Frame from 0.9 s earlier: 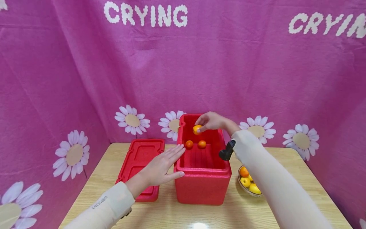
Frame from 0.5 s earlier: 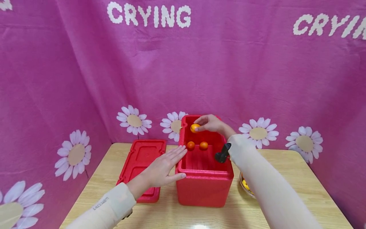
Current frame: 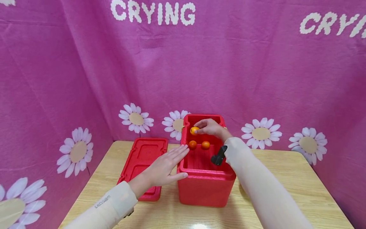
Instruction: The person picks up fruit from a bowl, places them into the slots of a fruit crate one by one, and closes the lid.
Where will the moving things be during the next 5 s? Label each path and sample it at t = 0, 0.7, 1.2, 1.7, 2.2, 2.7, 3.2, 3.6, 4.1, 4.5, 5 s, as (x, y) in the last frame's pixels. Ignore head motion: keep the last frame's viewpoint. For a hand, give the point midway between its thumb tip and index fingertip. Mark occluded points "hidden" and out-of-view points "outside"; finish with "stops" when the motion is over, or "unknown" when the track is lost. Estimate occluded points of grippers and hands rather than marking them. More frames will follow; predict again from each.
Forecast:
small orange fruit: (194, 131) (202, 165) stops
small red-orange fruit: (249, 174) (249, 174) (249, 174) (249, 174) (249, 174) (249, 174) (249, 174) (249, 175) (246, 171) (247, 166) (247, 161)
right hand: (197, 129) (200, 126) (212, 123) (236, 139) (243, 157) (245, 171) (247, 171) (248, 172) (245, 169) (245, 164) (246, 159)

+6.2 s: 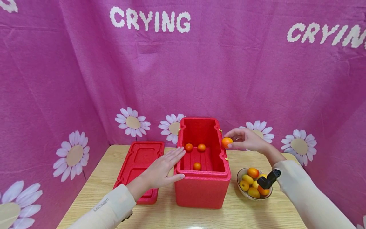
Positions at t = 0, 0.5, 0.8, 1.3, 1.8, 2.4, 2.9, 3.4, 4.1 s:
small red-orange fruit: (227, 142) (215, 136) (206, 137) (200, 145) (199, 147) (205, 153) stops
right hand: (227, 142) (215, 134) (207, 135) (200, 142) (199, 146) (197, 139) (199, 135) (212, 134) (234, 154)

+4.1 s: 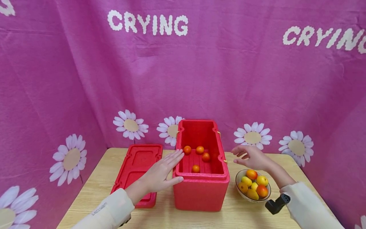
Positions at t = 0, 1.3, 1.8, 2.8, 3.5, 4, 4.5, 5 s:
small yellow apple: (243, 188) (243, 187) (242, 187) (246, 174) (243, 166) (240, 161) (237, 153) (232, 146)
right hand: (232, 156) (241, 186) (241, 185) (242, 172) (240, 164) (238, 158) (235, 152) (230, 145)

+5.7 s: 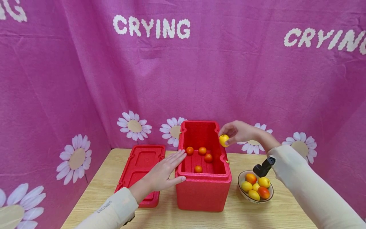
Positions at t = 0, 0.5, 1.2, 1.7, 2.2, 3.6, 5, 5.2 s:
small yellow apple: (224, 140) (216, 137) (204, 137) (199, 141) (200, 147) (189, 158) stops
right hand: (223, 140) (215, 136) (203, 137) (198, 141) (198, 145) (204, 142) (248, 177) (253, 181)

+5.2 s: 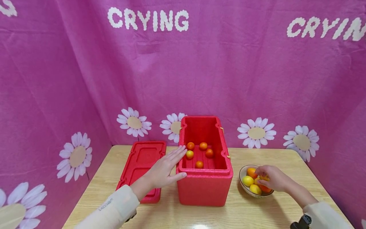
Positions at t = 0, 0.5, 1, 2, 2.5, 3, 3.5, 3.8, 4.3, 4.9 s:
red-orange peach-like fruit: (265, 188) (265, 188) (263, 187) (259, 181) (256, 175) (252, 171) (250, 161) (246, 155) (240, 148) (235, 143)
right hand: (255, 177) (258, 184) (258, 186) (255, 178) (252, 173) (250, 167) (248, 158) (245, 152) (239, 145) (234, 140)

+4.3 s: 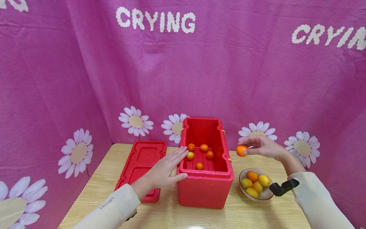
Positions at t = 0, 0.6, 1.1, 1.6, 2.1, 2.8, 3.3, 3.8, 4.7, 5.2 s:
red-orange peach-like fruit: (242, 151) (237, 145) (230, 141) (221, 137) (209, 135) (202, 140) (203, 144) (200, 158) stops
right hand: (241, 148) (236, 143) (229, 139) (220, 135) (209, 133) (201, 139) (201, 141) (203, 137) (231, 143) (244, 162)

